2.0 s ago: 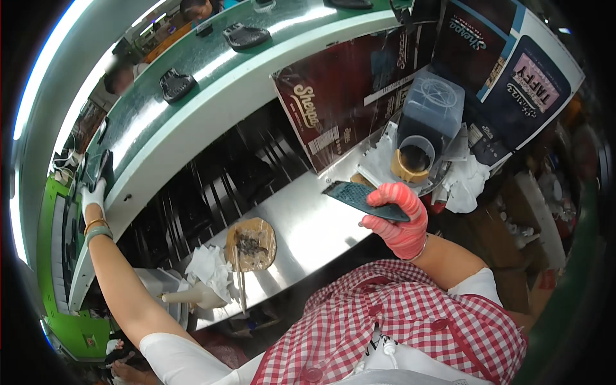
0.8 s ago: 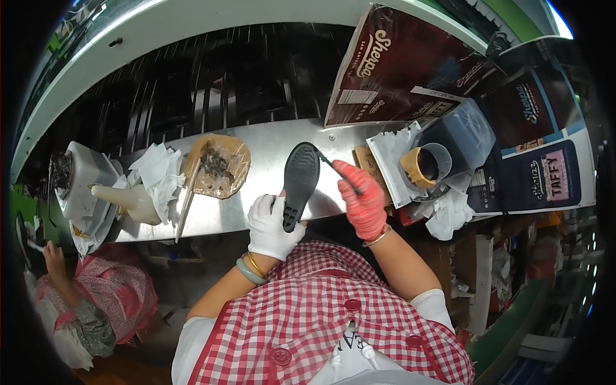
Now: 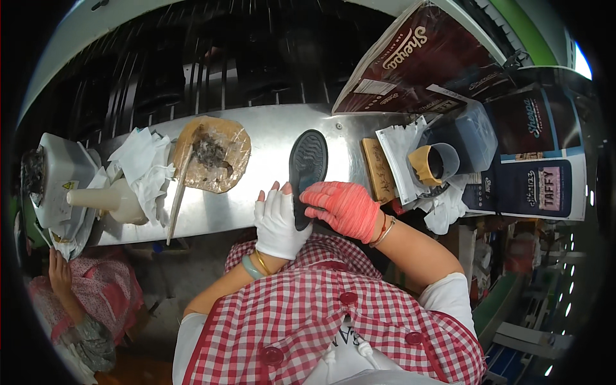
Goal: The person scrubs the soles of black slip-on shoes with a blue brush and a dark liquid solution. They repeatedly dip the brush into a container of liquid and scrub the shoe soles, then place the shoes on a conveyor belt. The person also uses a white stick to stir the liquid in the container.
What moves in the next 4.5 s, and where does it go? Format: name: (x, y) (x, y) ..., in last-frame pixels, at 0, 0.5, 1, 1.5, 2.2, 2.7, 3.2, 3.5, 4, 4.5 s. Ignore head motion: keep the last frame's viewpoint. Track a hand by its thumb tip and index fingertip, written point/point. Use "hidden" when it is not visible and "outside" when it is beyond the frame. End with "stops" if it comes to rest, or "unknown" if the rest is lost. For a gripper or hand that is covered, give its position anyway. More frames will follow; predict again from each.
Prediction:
blue brush: (310, 188) (367, 165) (374, 172) (377, 196) (454, 180) (449, 172) (447, 175) (416, 192) (398, 196) (383, 218)
black shoe sole: (306, 177) (305, 177) (305, 178) (328, 165) (356, 155) (360, 167) (350, 168) (351, 171) (351, 172) (344, 164)
left hand: (305, 217)/(287, 183) (305, 220)/(279, 178) (291, 195)/(308, 190) (316, 178)/(322, 157) (334, 155)/(354, 160) (341, 169)/(355, 166) (329, 169)/(345, 166) (321, 167)/(348, 176) (319, 169)/(348, 174) (306, 160)/(341, 158)
right hand: (311, 215)/(306, 199) (392, 160)/(375, 156) (404, 174)/(383, 167) (374, 208)/(381, 198) (469, 188)/(465, 176) (460, 170)/(454, 165) (463, 173)/(455, 171) (441, 183)/(429, 179) (416, 187)/(404, 184) (398, 210)/(389, 204)

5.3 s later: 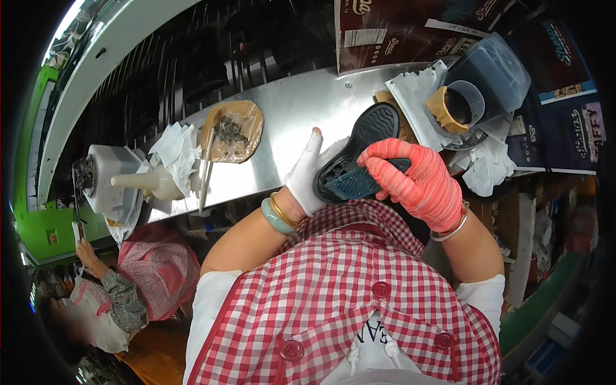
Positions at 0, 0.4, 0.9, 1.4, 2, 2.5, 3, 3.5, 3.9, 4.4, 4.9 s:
blue brush: (364, 179) (345, 181) (339, 180) (384, 188) (478, 119) (446, 133) (398, 146) (413, 125) (411, 129) (380, 158) (367, 172)
black shoe sole: (358, 154) (348, 185) (352, 195) (345, 186) (314, 153) (348, 125) (359, 117) (365, 122) (363, 126) (352, 122) (348, 128)
left hand: (314, 126)/(363, 139) (328, 132)/(367, 162) (338, 136)/(364, 171) (315, 128)/(342, 171) (270, 157)/(312, 159) (311, 136)/(349, 131) (322, 135)/(364, 128) (329, 151)/(370, 137) (327, 153)/(367, 138) (312, 138)/(357, 133) (301, 134)/(350, 133)
right hand: (375, 170)/(365, 163) (347, 159)/(343, 160) (335, 168)/(332, 169) (399, 178)/(389, 177) (491, 113)/(485, 108) (478, 123)/(464, 121) (421, 138)/(407, 131) (436, 124)/(426, 113) (435, 120)/(421, 115) (400, 153)/(389, 147) (383, 165)/(376, 157)

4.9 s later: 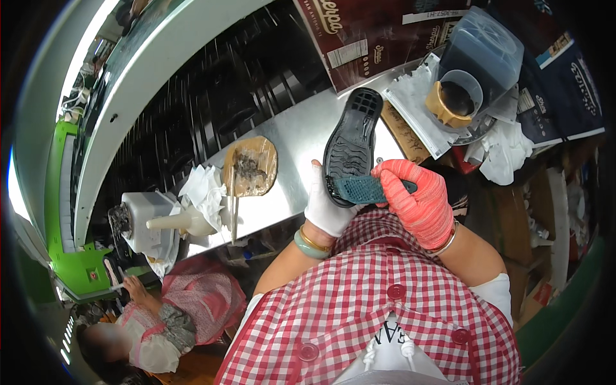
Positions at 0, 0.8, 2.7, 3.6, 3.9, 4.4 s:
blue brush: (371, 189) (333, 188) (423, 119) (384, 111) (402, 111) (413, 119)
black shoe sole: (352, 147) (344, 184) (331, 164) hidden hidden hidden
left hand: (308, 161)/(355, 151) (318, 160)/(344, 175) (287, 161)/(325, 159) unknown
right hand: (385, 179)/(377, 172) (336, 170)/(333, 175) (459, 99)/(439, 102) (425, 111)/(411, 103) (435, 110)/(420, 104) (448, 121)/(433, 112)

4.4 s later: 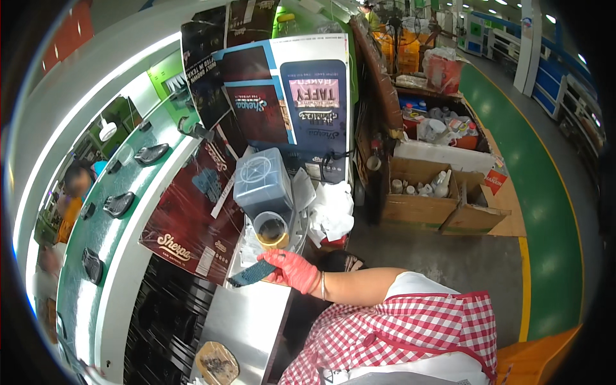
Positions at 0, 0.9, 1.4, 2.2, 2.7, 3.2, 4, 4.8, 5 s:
blue brush: (254, 273) (271, 225) (275, 226) (258, 304) (265, 315) (270, 320) (263, 329) (282, 320) (274, 297)
black shoe sole: (147, 347) (241, 313) (226, 298) (217, 312) (216, 315) (223, 317) (266, 331) (270, 336) (241, 332)
left hand: (90, 365)/(82, 364) (248, 338)/(262, 324) (239, 327)/(250, 310) (229, 342)/(248, 315) (230, 339)/(242, 311) (233, 336)/(248, 308) (242, 323)/(282, 307) (245, 321)/(291, 320) (238, 329)/(260, 319)
right hand: (269, 254)/(260, 258) (268, 213)/(269, 214) (271, 211)/(272, 213) (253, 287)/(254, 292) (262, 303)/(261, 305) (268, 310)/(265, 309) (249, 321)/(258, 323) (274, 310)/(279, 313) (271, 275)/(274, 280)

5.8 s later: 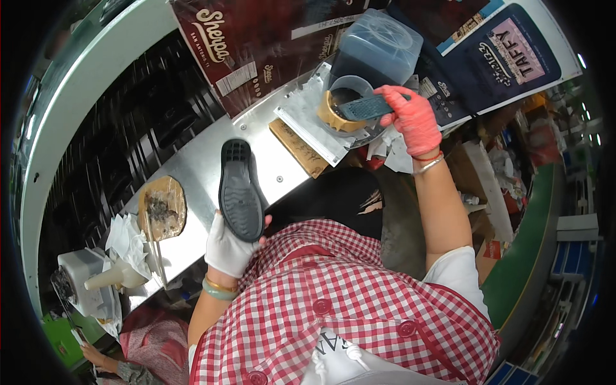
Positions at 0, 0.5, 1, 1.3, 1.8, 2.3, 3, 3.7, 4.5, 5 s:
blue brush: (370, 107) (282, 175) (282, 186) (281, 177) (288, 138) (280, 187) (255, 215) (213, 216) (243, 195) (272, 186)
black shoe sole: (240, 191) (246, 159) (243, 162) (249, 163) (254, 168) (250, 167) (257, 192) (230, 213) (232, 208) (234, 208)
left hand: (217, 210)/(242, 197) (220, 190)/(256, 167) (220, 196)/(255, 171) (222, 200)/(263, 171) (232, 214)/(266, 182) (222, 204)/(259, 178) (216, 197)/(256, 195) (197, 196)/(222, 213) (197, 185)/(219, 212) (201, 190)/(222, 211)
right hand: (386, 91)/(379, 94) (302, 152)/(287, 154) (298, 169)/(287, 168) (301, 164)/(291, 160) (309, 119)/(297, 116) (298, 165)/(287, 168) (254, 194)/(252, 198) (207, 203)/(211, 204) (238, 180)/(242, 180) (279, 177)/(276, 176)

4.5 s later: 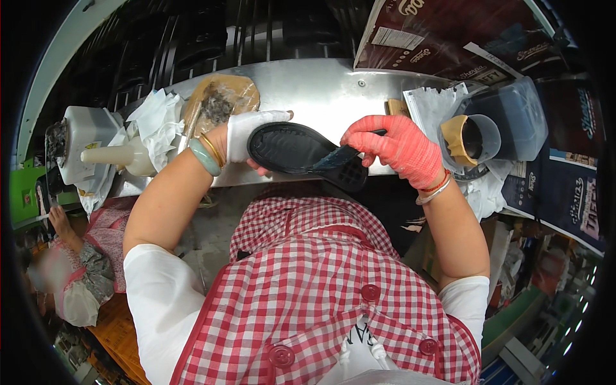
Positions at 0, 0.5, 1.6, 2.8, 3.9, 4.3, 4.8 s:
blue brush: (343, 155) (381, 168) (444, 149) (347, 94) (363, 101) (360, 97) (359, 90)
black shoe sole: (308, 155) (311, 157) (282, 125) hidden hidden hidden hidden
tape-wrapped brown pad: (222, 104) (222, 104) (222, 104) (222, 104) (222, 104) (222, 104) (299, 109)
thin white stick: (191, 135) (191, 135) (191, 135) (191, 135) (191, 135) (192, 132) (265, 124)
left hand: (284, 109)/(291, 151) (285, 117)/(295, 151) (212, 165)/(267, 129) (329, 132)/(331, 126) (299, 158)/(303, 152) (187, 151)/(181, 137) (254, 145)/(255, 131)
right hand: (351, 139)/(347, 139) (396, 166)/(389, 161) (434, 193)/(453, 179) (350, 122)/(346, 101) (348, 127)/(345, 115) (349, 127)/(342, 114) (318, 149)/(340, 104)

